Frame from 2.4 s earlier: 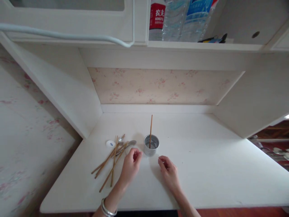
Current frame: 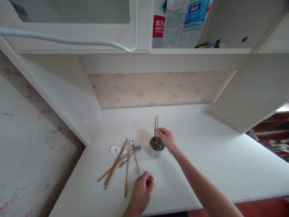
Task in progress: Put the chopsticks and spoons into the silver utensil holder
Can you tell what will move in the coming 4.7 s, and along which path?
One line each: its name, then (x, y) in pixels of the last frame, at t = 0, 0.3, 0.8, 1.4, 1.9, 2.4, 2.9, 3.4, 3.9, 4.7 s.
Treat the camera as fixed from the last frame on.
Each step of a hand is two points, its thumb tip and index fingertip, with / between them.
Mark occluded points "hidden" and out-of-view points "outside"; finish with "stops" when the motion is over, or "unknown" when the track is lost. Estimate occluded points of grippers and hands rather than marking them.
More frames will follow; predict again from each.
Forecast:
wooden chopstick: (127, 168) (127, 168) (127, 168) (132, 163) (144, 145) (159, 133) (161, 139) (162, 138) (162, 138) hidden
left hand: (154, 178)/(154, 183) (154, 178)/(154, 184) (140, 170)/(140, 172) (130, 164)/(129, 168) (140, 147)/(140, 146) (156, 134)/(155, 134) (157, 141)/(156, 140) (159, 137)/(158, 138) (159, 138)/(158, 139) (153, 174)/(154, 178)
right hand: (158, 129)/(156, 131) (157, 132)/(155, 133) (164, 138)/(161, 134) (157, 157)/(162, 141) (158, 163)/(161, 148) (159, 163)/(162, 148) (159, 163)/(161, 147) (158, 163)/(161, 148) (158, 162)/(161, 148) (159, 165)/(165, 146)

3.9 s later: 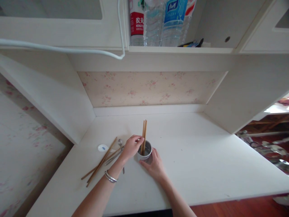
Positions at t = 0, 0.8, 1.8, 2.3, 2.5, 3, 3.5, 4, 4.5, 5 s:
wooden chopstick: (102, 162) (102, 162) (101, 162) (110, 160) (110, 158) (148, 123) (148, 135) (144, 137) hidden hidden
wooden chopstick: (102, 160) (102, 160) (102, 160) (102, 160) (102, 160) (102, 160) (102, 160) (102, 160) (102, 160) (110, 164)
left hand: (143, 137)/(144, 138) (134, 173)/(135, 176) (130, 183)/(136, 180) (130, 182)/(136, 176) (130, 182)/(136, 175) (134, 177)/(136, 181) (135, 177)/(137, 181) (136, 176)/(137, 181) (115, 163)/(115, 166) (112, 164)/(111, 166)
right hand: (143, 161)/(147, 147) (143, 164)/(150, 145) (97, 162)/(103, 161) (107, 162)/(109, 162) (107, 157)/(108, 155) (142, 129)/(145, 122) (147, 132)/(145, 134) (145, 136)/(142, 137) (157, 147)/(155, 145) (157, 153)/(156, 151)

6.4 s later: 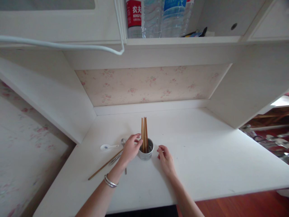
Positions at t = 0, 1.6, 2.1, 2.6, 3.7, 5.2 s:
wooden chopstick: (107, 163) (107, 163) (93, 170) (118, 142) (161, 123) hidden
left hand: (141, 139)/(142, 135) (139, 184)/(144, 178) unknown
right hand: (159, 149)/(158, 148) (108, 169)/(110, 165) (95, 174)/(92, 172) (120, 156)/(124, 138) (156, 130)/(158, 126) (149, 140)/(150, 136)

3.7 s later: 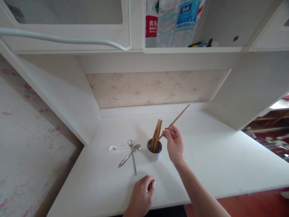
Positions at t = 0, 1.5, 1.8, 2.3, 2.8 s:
long round-bowled metal spoon: (133, 157) (133, 157) (133, 157) (135, 156) (142, 132)
left hand: (154, 183)/(156, 185) (145, 167)/(146, 169) (135, 153)/(133, 155) (136, 149)/(135, 154) (140, 125)/(140, 130)
right hand: (167, 131)/(168, 127) (160, 141)/(159, 136) (158, 155)/(164, 140) (155, 160)/(158, 144) (155, 160)/(158, 144)

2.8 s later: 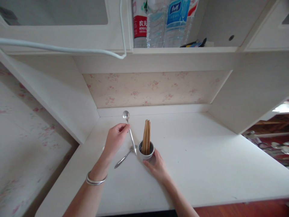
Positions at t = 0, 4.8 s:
long round-bowled metal spoon: (131, 133) (144, 145)
left hand: (130, 126)/(130, 130) (104, 147)/(102, 150)

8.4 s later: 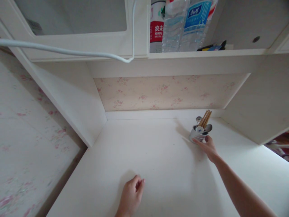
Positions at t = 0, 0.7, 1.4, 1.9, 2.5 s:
left hand: (144, 180)/(141, 190) (152, 168)/(145, 178) (149, 164)/(145, 173) stops

